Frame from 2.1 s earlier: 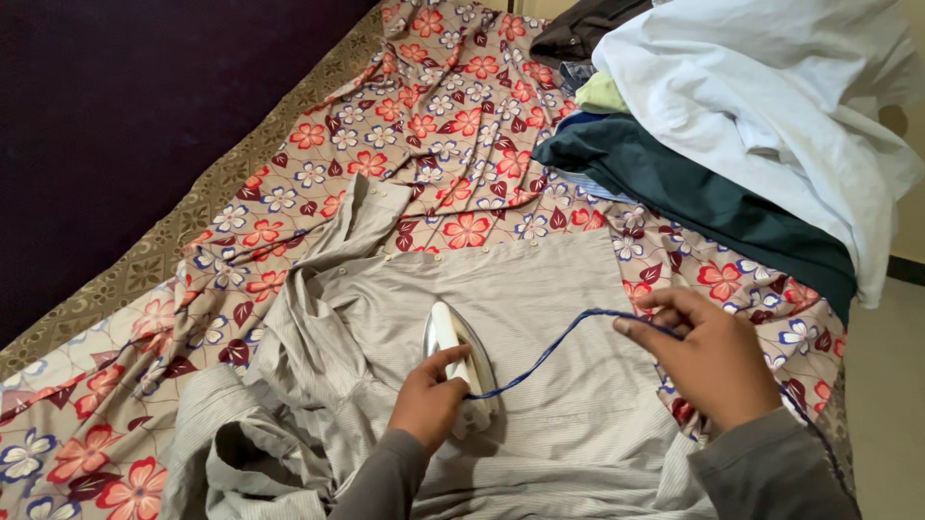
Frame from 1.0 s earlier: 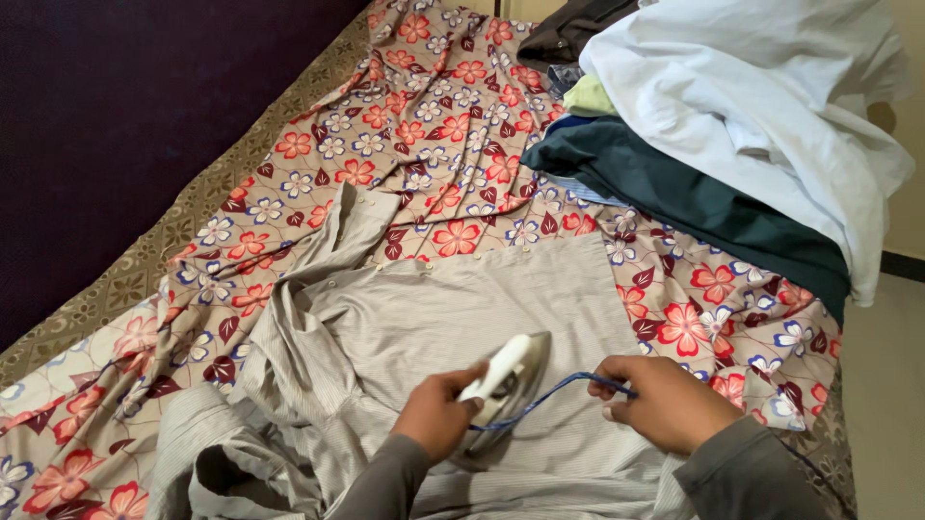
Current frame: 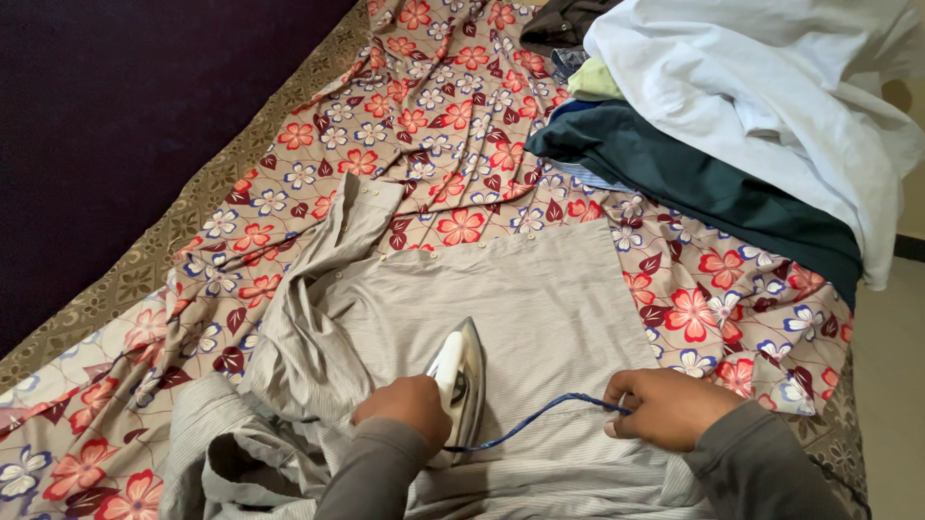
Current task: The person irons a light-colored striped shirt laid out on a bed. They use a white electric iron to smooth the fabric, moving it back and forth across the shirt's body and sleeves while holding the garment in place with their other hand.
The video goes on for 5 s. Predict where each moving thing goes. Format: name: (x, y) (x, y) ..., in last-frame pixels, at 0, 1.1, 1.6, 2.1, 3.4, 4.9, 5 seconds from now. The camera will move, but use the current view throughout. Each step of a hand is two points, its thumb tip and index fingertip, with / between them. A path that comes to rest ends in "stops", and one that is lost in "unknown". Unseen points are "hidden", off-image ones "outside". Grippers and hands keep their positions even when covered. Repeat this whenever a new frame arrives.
white electric iron: (458, 383) (531, 387) (538, 406) (537, 379) (441, 364) (431, 312) (431, 309)
blue iron power cord: (567, 397) (577, 404) (579, 412) (582, 404) (570, 413) (542, 381) (543, 377)
left hand: (431, 416)/(427, 408) (484, 400)/(509, 373) (498, 418)/(514, 384) (503, 397)/(508, 355) (469, 386)/(444, 335) (445, 350)/(441, 316) (444, 342)/(439, 308)
right hand: (611, 433)/(613, 409) (611, 443)/(613, 410) (616, 444)/(613, 429) (616, 437)/(613, 426) (609, 431)/(610, 434) (591, 418)/(568, 388) (589, 417)/(565, 386)

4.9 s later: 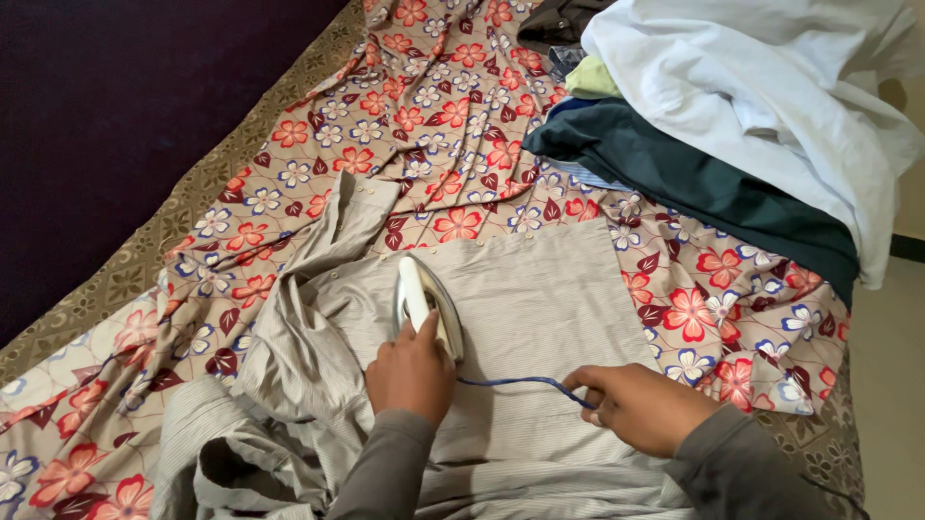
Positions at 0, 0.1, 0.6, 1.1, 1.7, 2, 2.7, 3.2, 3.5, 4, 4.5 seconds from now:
white electric iron: (425, 311) (426, 307) (445, 331) (462, 292) (471, 305) (489, 327) (546, 275) (571, 271) (597, 271) (636, 336) (670, 255)
blue iron power cord: (538, 380) (539, 376) (543, 395) (541, 386) (544, 398) (544, 418) (570, 383) (593, 384) (611, 382) (638, 411) (659, 335)
left hand: (439, 349)/(434, 315) (438, 341)/(433, 306) (440, 372)/(452, 355) (457, 330)/(461, 311) (451, 348)/(461, 324) (452, 368)/(469, 351) (484, 316)/(502, 293) (484, 328)/(492, 318) (492, 324)/(498, 309) (521, 366)/(531, 353) (569, 283)/(565, 278)
right hand: (587, 417)/(563, 387) (585, 416)/(560, 384) (598, 424)/(572, 398) (588, 437)/(568, 407) (589, 454)/(578, 419) (597, 475)/(581, 438) (590, 459)/(579, 430) (597, 435)/(597, 408) (598, 427)/(591, 403) (614, 429)/(601, 402) (623, 410)/(631, 369)

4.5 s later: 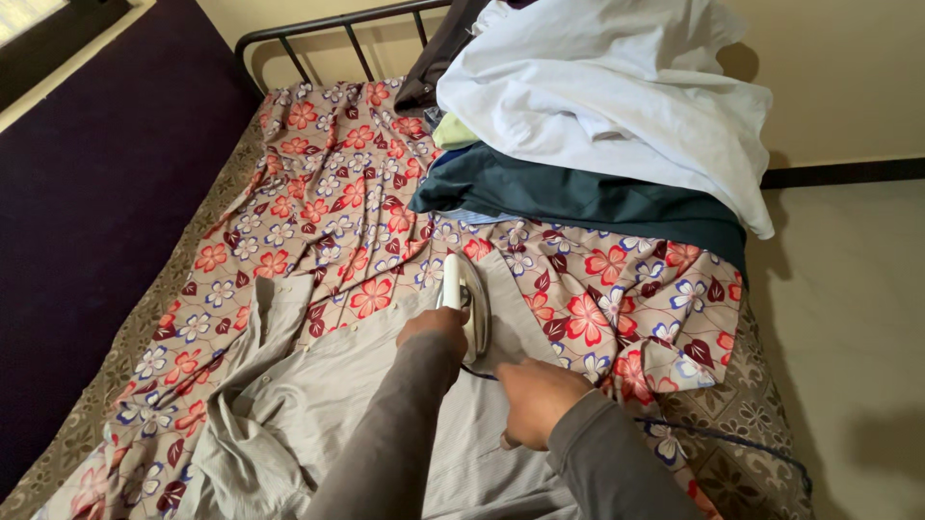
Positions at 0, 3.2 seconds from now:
white electric iron: (464, 303) (486, 372)
blue iron power cord: (486, 376) (612, 445)
right hand: (506, 444)/(516, 397) outside/(339, 421)

